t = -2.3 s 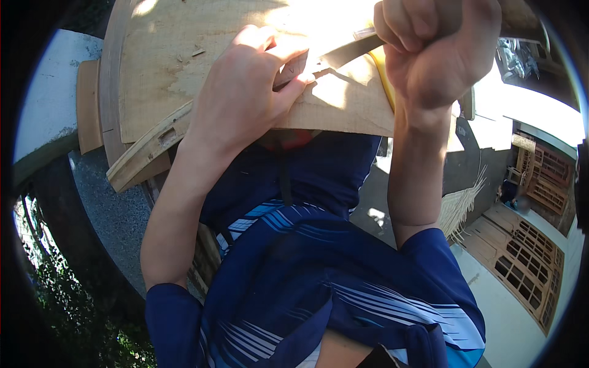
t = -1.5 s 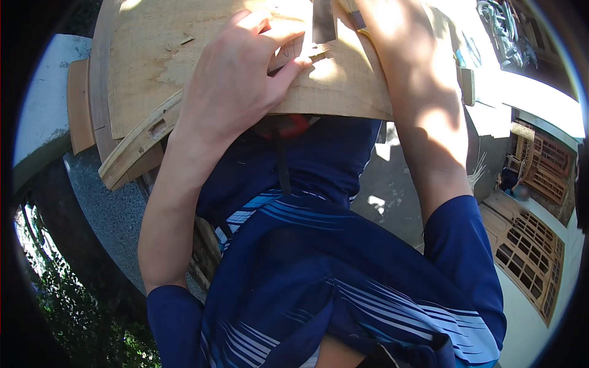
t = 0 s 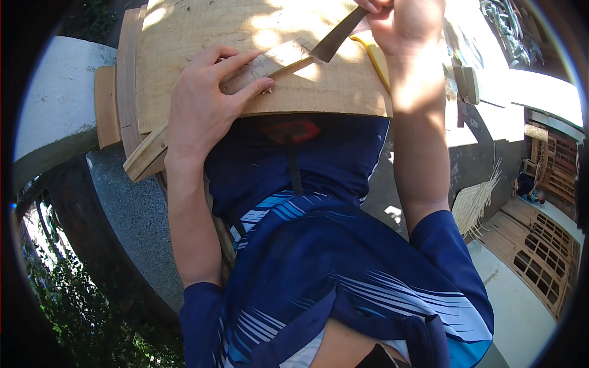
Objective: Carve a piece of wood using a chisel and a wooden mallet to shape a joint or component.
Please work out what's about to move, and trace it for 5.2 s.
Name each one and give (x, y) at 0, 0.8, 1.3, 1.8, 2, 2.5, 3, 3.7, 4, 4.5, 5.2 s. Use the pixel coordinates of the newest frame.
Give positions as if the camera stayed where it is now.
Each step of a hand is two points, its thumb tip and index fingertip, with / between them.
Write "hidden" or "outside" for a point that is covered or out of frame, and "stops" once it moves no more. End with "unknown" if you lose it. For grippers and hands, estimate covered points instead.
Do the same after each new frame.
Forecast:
wooden-handled chisel: (361, 13) (378, 21) (388, 36) (383, 65) (381, 49) (384, 65) (379, 54) (376, 64) (370, 39) (312, 35) (312, 32)
curved wooden workpiece with mortise: (230, 86) (229, 85) (226, 84) (221, 85) (222, 86) (218, 86) (220, 86) (219, 84) (218, 85) (224, 85) (225, 87)
right hand: outside outside (446, 5)/(426, 18) (451, 60)/(424, 58) (447, 39)/(420, 41) (452, 66)/(422, 60) (439, 44)/(420, 47) (434, 60)/(410, 62) (428, 20)/(412, 32) outside outside

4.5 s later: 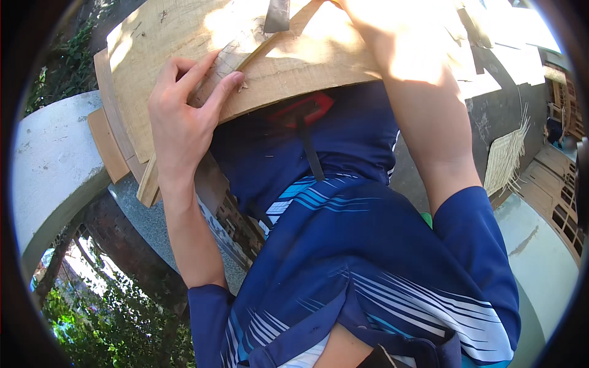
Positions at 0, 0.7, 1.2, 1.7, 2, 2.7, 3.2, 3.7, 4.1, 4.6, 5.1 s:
wooden-handled chisel: (278, 11) (274, 9) (278, 8) (282, 14) outside (376, 2) outside (368, 6) outside stops
curved wooden workpiece with mortise: (201, 95) (202, 97) (203, 98) (202, 98) (208, 96) (184, 126) (171, 141) (171, 138) stops
left hand: (236, 77)/(214, 50) (241, 80)/(217, 56) (245, 81)/(220, 56) (244, 78)/(221, 54) (245, 74)/(227, 52) (262, 60)/(264, 30) (259, 60)/(247, 37) (261, 60)/(248, 34) (265, 60)/(248, 38) (259, 61)/(247, 36) (258, 60)/(246, 35)

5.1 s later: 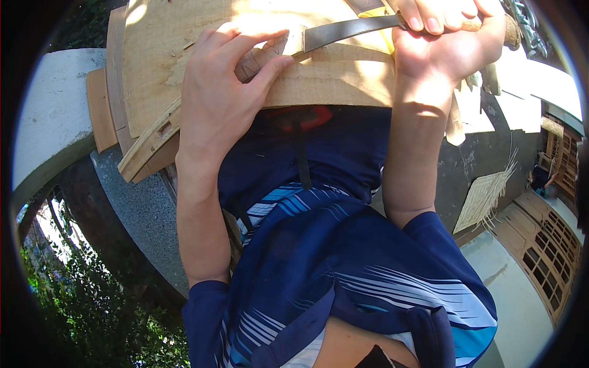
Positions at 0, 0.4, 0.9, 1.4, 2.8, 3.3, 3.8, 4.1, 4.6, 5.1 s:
wooden-handled chisel: (398, 20) (395, 20) (391, 10) (402, 22) (398, 30) (393, 26) (386, 21) hidden hidden (510, 6)
curved wooden workpiece with mortise: (175, 116) (175, 116) (255, 53) (210, 81) stops
long wooden stick mallet: (455, 120) (455, 120) (455, 120) (455, 120) (455, 120) (455, 120) (455, 120) (437, 76) (574, 144) hidden
left hand: (281, 59)/(276, 30) (282, 60)/(279, 30) (293, 52)/(285, 31) unknown
right hand: (496, 2)/(472, 22) outside/(474, 19) outside outside/(481, 16) (508, 17)/(475, 31) (522, 36)/(481, 1) (393, 68)/(415, 36) (434, 82)/(458, 68) (550, 154)/(534, 133) (538, 196)/(527, 158)

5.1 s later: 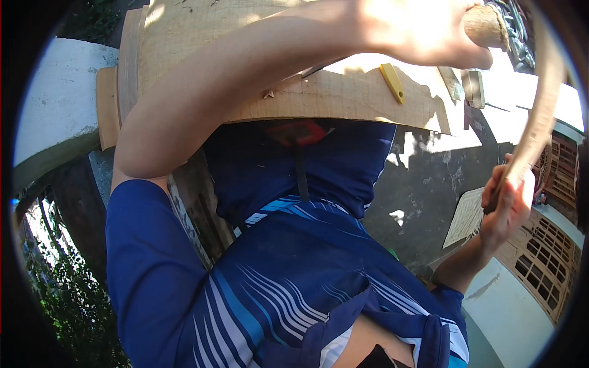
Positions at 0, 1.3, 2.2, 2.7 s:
wooden-handled chisel: (483, 26) (206, 55) (273, 27) (289, 17)
long wooden stick mallet: (543, 106) (463, 79) (420, 79) (419, 76)
left hand: (488, 57)/(470, 51) (105, 51)/(123, 58) outside unknown
right hand: (519, 188)/(507, 158) (453, 125)/(443, 120) (424, 106)/(437, 97) (426, 113)/(433, 98)

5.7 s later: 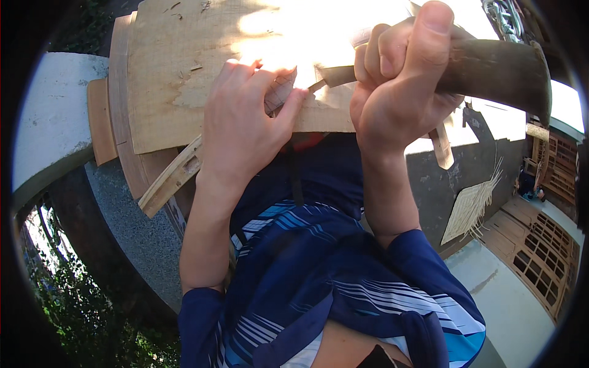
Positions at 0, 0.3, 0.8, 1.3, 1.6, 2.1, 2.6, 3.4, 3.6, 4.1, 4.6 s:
wooden-handled chisel: (414, 68) (409, 64) (408, 102) (417, 89) (395, 119) (369, 92) (378, 27) (333, 28) (337, 24) (426, 50) (425, 54)
right hand: (443, 5)/(418, 39) (430, 11)/(389, 46) (475, 75)/(403, 79) (473, 74)/(420, 62) (379, 112)/(391, 89) (349, 29)/(367, 56) outside/(372, 18) outside outside outside/(383, 16) (407, 6)/(399, 40)

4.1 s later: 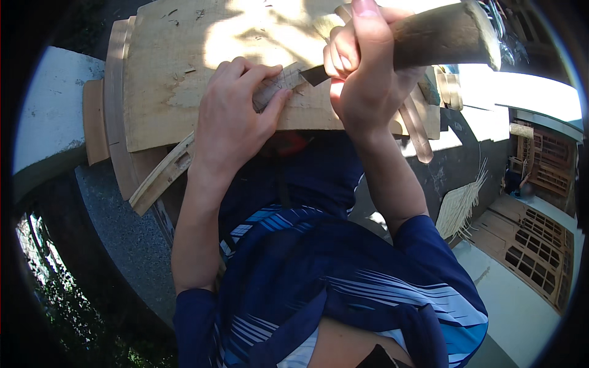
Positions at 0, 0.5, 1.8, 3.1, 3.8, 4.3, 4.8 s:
wooden-handled chisel: (396, 46) (395, 50) (296, 44) (390, 50) (379, 71) (407, 57) (408, 74)
right hand: outside/(358, 20) (377, 9)/(371, 39) (210, 4)/(249, 2) (335, 16)/(348, 26) (316, 75)/(342, 78) (357, 43)/(372, 70) (383, 40)/(383, 60)

